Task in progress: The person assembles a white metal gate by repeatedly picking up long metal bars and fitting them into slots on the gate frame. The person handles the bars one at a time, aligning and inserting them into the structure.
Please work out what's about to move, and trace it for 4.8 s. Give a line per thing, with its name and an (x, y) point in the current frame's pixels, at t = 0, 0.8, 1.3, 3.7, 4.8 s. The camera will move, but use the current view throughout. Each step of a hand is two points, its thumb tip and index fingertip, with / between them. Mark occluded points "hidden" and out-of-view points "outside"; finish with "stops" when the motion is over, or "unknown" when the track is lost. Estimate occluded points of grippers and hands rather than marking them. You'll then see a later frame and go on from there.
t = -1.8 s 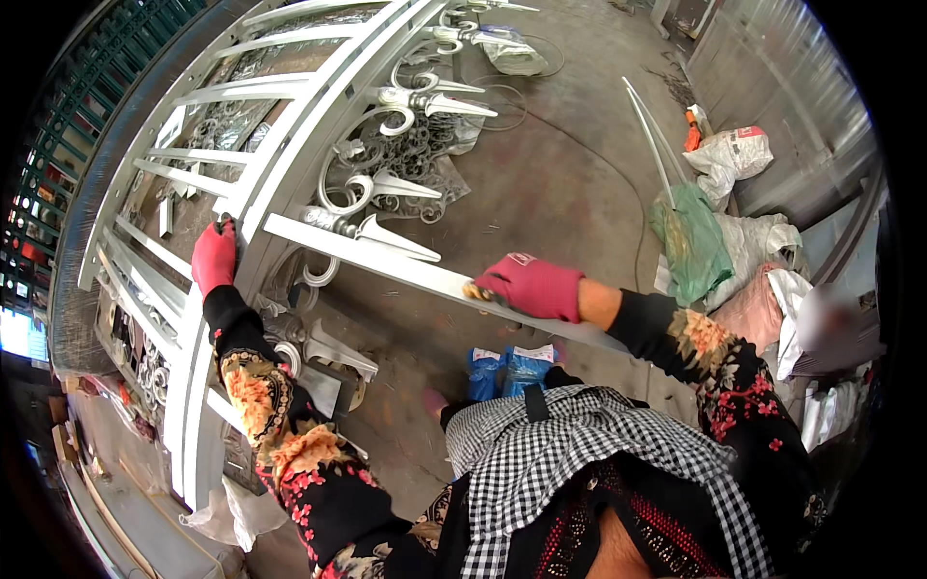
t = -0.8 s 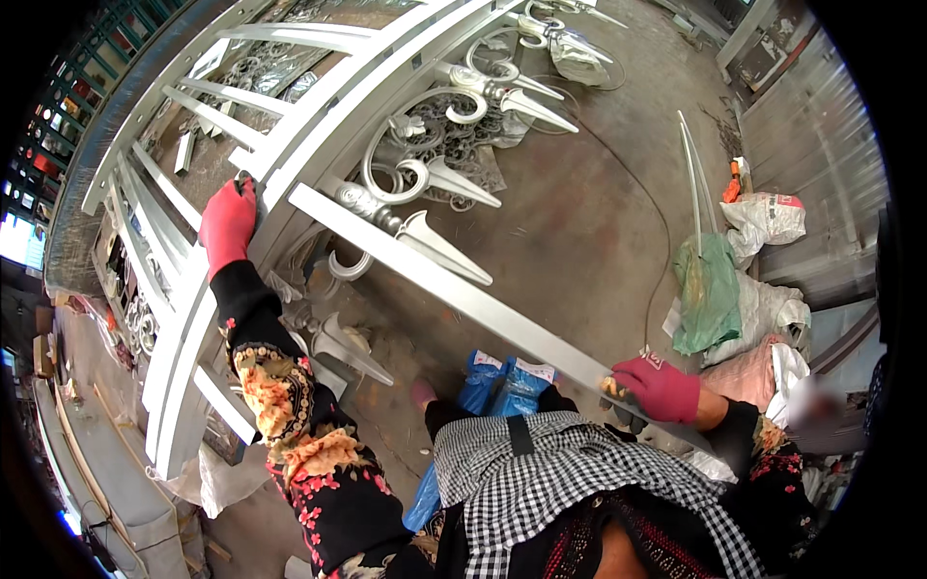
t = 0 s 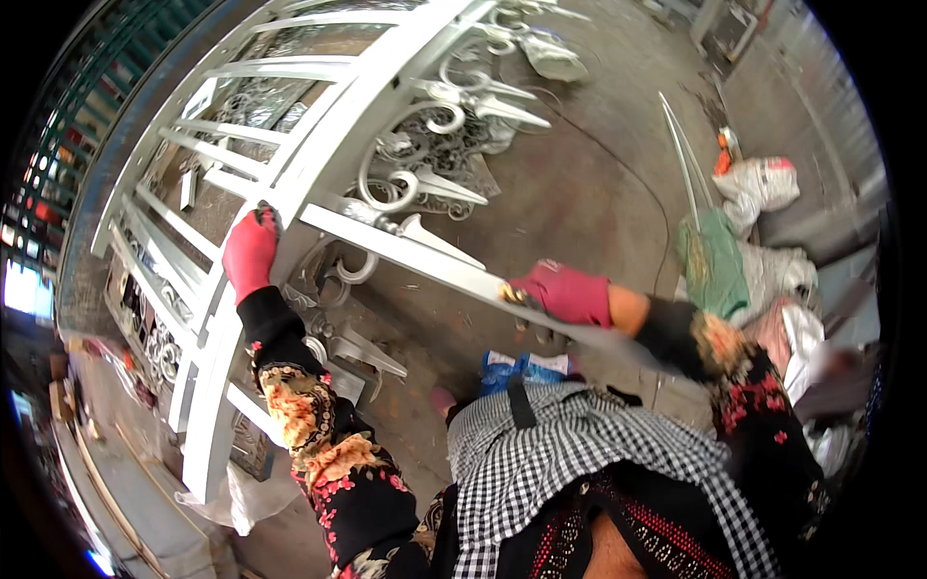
long white metal bar: (449, 271) (463, 278) (429, 265) (321, 220) hidden
left hand: (265, 206)/(257, 222) (264, 200)/(260, 223) (272, 207)/(265, 227) (268, 210)/(256, 223) (320, 178)/(316, 160)
right hand: (519, 298)/(518, 304) (664, 374)/(664, 384) (562, 331)/(540, 312) (337, 255)/(343, 202) (594, 299)/(601, 302)

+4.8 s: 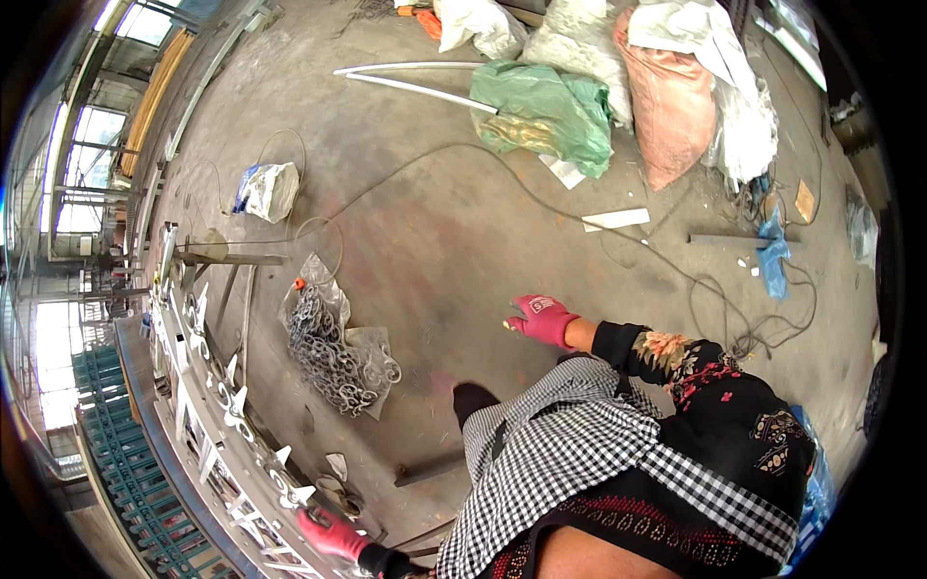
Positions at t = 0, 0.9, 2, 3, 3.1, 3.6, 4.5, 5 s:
long white metal bar: (420, 88) (420, 88) (401, 123) (332, 333) (374, 323) (373, 364) (395, 346) (389, 340)
left hand: (317, 512)/(303, 509) (405, 276)/(400, 278) (413, 118)/(424, 124) (349, 212)/(344, 221) (318, 289)/(320, 288) (309, 390)/(328, 389) (256, 492)/(261, 508) (270, 488)/(289, 497)
right hand: (507, 323)/(517, 303) (472, 148)/(486, 143) (444, 156)/(456, 158) (424, 162)/(437, 174) (442, 166)/(457, 175) (470, 219)/(463, 218) (476, 248)/(488, 241) (482, 234)/(496, 228)

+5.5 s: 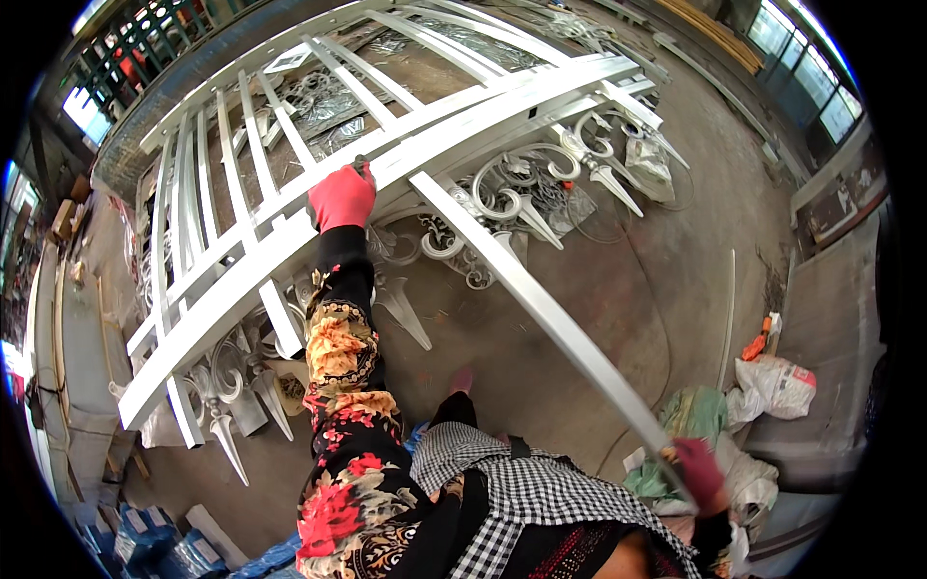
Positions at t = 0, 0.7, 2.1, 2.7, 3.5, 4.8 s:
long white metal bar: (533, 297) (530, 293) (506, 316) (501, 317) (502, 305) (521, 342)
left hand: (365, 164)/(349, 182) (362, 169)/(345, 184) (367, 152)/(350, 175) (369, 150)/(347, 170) (365, 150)/(344, 168) (389, 220)/(382, 169)
right hand: (666, 467)/(666, 452) (660, 459)/(658, 447) (633, 459)/(629, 456) (631, 465)/(630, 448) (629, 441)/(626, 438) (624, 483)/(623, 476)

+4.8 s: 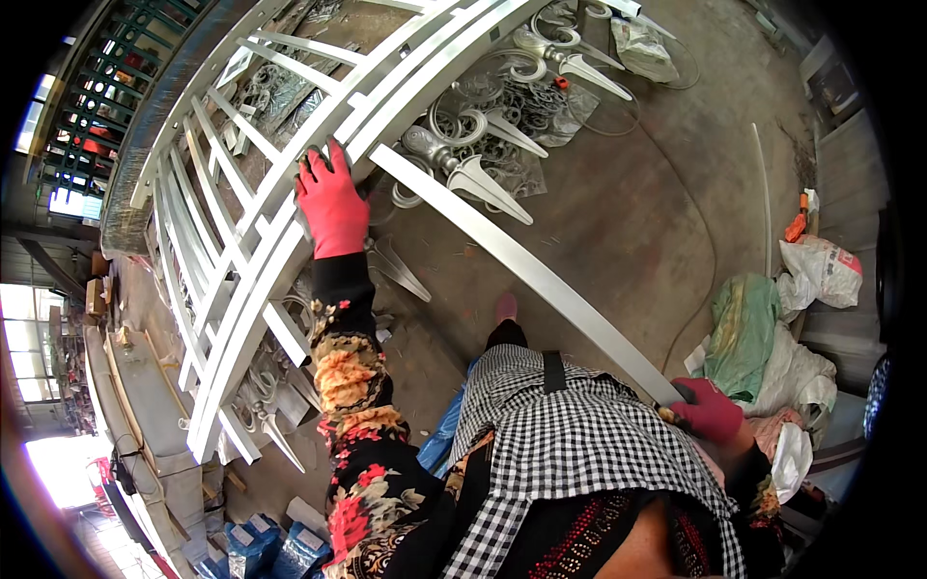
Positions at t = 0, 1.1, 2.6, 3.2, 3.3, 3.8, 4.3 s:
long white metal bar: (529, 269) (512, 245) (516, 260) (510, 263) (513, 264) (510, 253) (501, 252)
left hand: (360, 184)/(333, 139) (326, 140)/(310, 147) (329, 145)/(317, 159) (324, 147)/(311, 156) (324, 144)/(313, 152) (331, 139)/(320, 149) (328, 145)/(318, 158)
right hand: (663, 415)/(665, 403) (644, 360)/(643, 382) (615, 353)/(605, 343) (605, 348)/(602, 341) (609, 344)/(606, 339) (604, 330)/(604, 337) (605, 344)/(606, 338)

